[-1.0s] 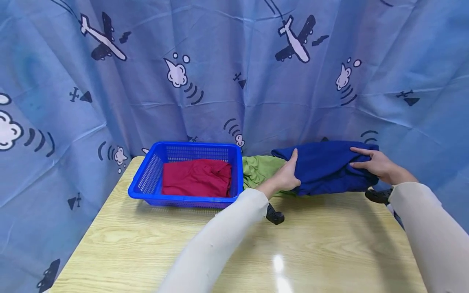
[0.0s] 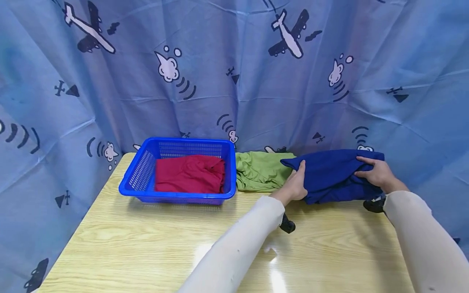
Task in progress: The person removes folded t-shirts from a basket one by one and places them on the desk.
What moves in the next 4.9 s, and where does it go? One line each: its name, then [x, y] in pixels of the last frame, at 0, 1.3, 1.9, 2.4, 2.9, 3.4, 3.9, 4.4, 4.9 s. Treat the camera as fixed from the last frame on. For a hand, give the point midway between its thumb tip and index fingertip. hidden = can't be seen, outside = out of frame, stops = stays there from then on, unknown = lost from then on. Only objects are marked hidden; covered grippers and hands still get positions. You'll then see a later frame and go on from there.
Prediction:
left hand: [312, 173] [330, 176] [326, 178] [316, 177] [302, 175] [294, 179] [275, 175] [252, 174] [231, 175]
right hand: [364, 163] [356, 173] [356, 178] [350, 177] [332, 174] [320, 174] [306, 175] [287, 178] [267, 180]

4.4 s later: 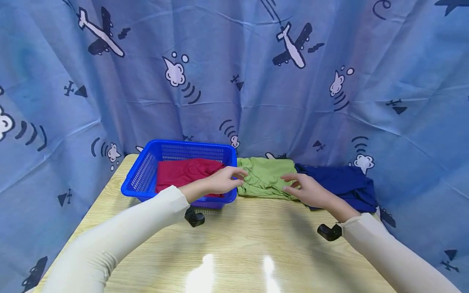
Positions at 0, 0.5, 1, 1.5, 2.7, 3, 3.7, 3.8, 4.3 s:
left hand: [254, 179] [233, 179] [213, 172] [193, 167] [177, 175] stops
right hand: [288, 183] [268, 185] [251, 179] [230, 177] [219, 172] [221, 172] [212, 174] [211, 175] [209, 181]

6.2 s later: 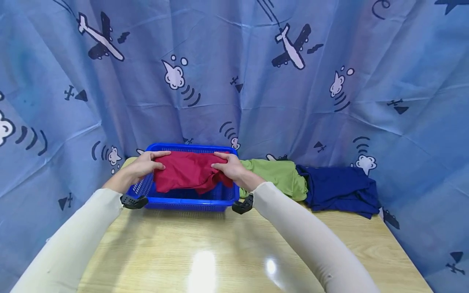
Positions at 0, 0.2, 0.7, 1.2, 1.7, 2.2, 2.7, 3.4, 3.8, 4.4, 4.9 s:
folded red t-shirt: [191, 171] [194, 168] [207, 163] [228, 164] [249, 166] [264, 170] [274, 182] [283, 197] [287, 205] [287, 223] [282, 228]
left hand: [178, 160] [181, 156] [190, 149] [208, 150] [226, 152] [239, 156] [250, 169] [258, 183] [263, 192] [266, 212] [262, 222]
right hand: [220, 159] [225, 157] [240, 151] [261, 150] [283, 154] [297, 156] [307, 169] [314, 185] [317, 191] [316, 210] [313, 220]

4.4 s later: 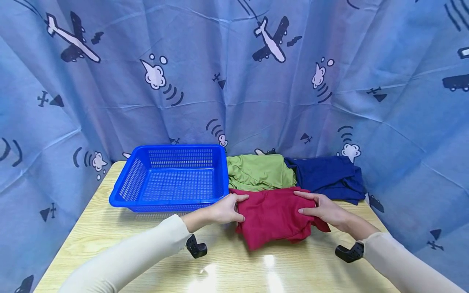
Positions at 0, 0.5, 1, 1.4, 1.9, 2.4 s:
folded red t-shirt: [276, 216] [271, 221] stops
left hand: [255, 207] [251, 217] [249, 220] stops
right hand: [303, 201] [301, 211] [299, 220] stops

